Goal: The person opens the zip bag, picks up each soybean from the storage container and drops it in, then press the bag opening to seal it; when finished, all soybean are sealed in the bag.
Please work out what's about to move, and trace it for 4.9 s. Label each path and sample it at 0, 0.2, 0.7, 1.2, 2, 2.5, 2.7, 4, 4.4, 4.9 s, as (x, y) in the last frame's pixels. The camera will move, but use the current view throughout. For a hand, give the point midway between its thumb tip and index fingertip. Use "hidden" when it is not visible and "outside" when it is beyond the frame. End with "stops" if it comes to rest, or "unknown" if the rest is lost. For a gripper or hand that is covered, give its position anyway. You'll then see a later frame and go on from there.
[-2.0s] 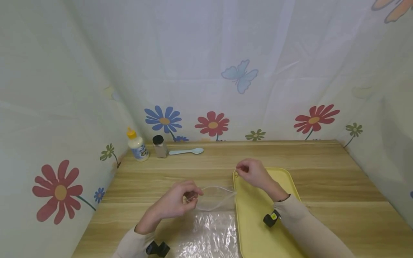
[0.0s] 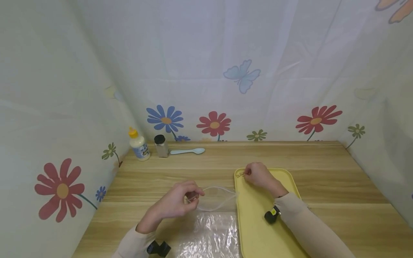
small pale soybean: hidden hidden (244, 174) (244, 174) (243, 177) (238, 180) (236, 181) (223, 190) hidden hidden
right hand: (241, 174) (241, 174) (241, 174) (241, 174) (238, 176) (234, 178) (232, 180) (220, 190) (221, 190) (227, 181)

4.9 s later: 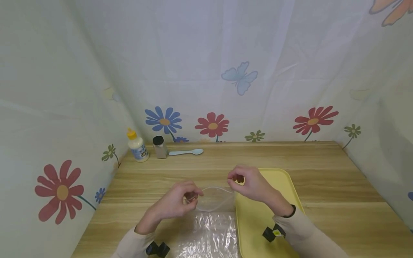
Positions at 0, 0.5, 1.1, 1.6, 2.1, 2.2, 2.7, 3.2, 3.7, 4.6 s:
right hand: (224, 181) (229, 174) (233, 171) (236, 170) stops

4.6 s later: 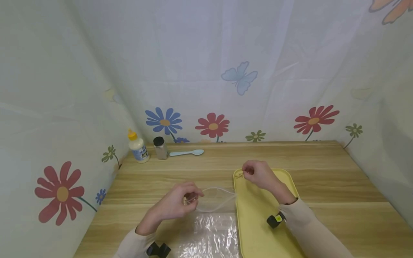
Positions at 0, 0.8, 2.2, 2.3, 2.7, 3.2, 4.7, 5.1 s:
small pale soybean: (243, 171) (243, 173) (225, 189) (225, 189) hidden hidden hidden hidden
right hand: (239, 171) (238, 174) (222, 190) (222, 189) (226, 184) (234, 175) (237, 169) (238, 171)

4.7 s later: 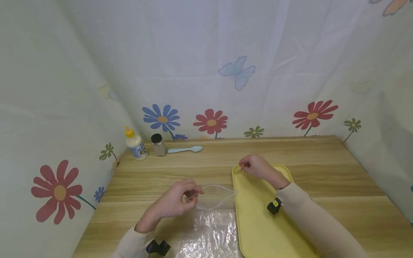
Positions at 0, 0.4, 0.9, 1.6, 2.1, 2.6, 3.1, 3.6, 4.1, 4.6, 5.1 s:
small pale soybean: hidden hidden hidden (242, 171) (242, 170) (240, 169) (237, 169) (232, 172) (223, 180) (216, 187) hidden
right hand: (236, 166) (237, 167) (236, 168) (238, 171) (240, 171) (237, 169) (234, 169) (228, 170) (220, 179) (213, 186) (211, 186)

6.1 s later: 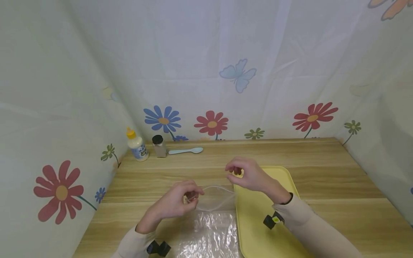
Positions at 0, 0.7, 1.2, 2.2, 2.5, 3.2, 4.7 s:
right hand: (222, 173) (230, 172) (233, 171) (237, 172) (237, 173) (238, 173) (235, 171)

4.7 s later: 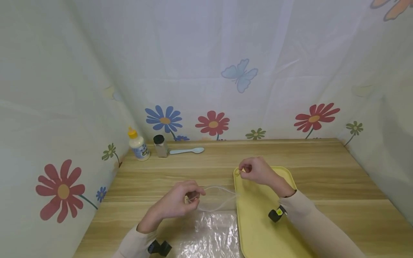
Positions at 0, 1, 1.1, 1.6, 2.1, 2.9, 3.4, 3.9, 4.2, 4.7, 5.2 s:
small pale soybean: (240, 171) (231, 177) (230, 178) (225, 182) (220, 187) hidden hidden hidden hidden hidden hidden
right hand: (236, 171) (228, 178) (227, 179) (221, 183) (217, 187) (218, 184) (223, 177) (228, 170) (231, 168) (234, 167) (235, 168)

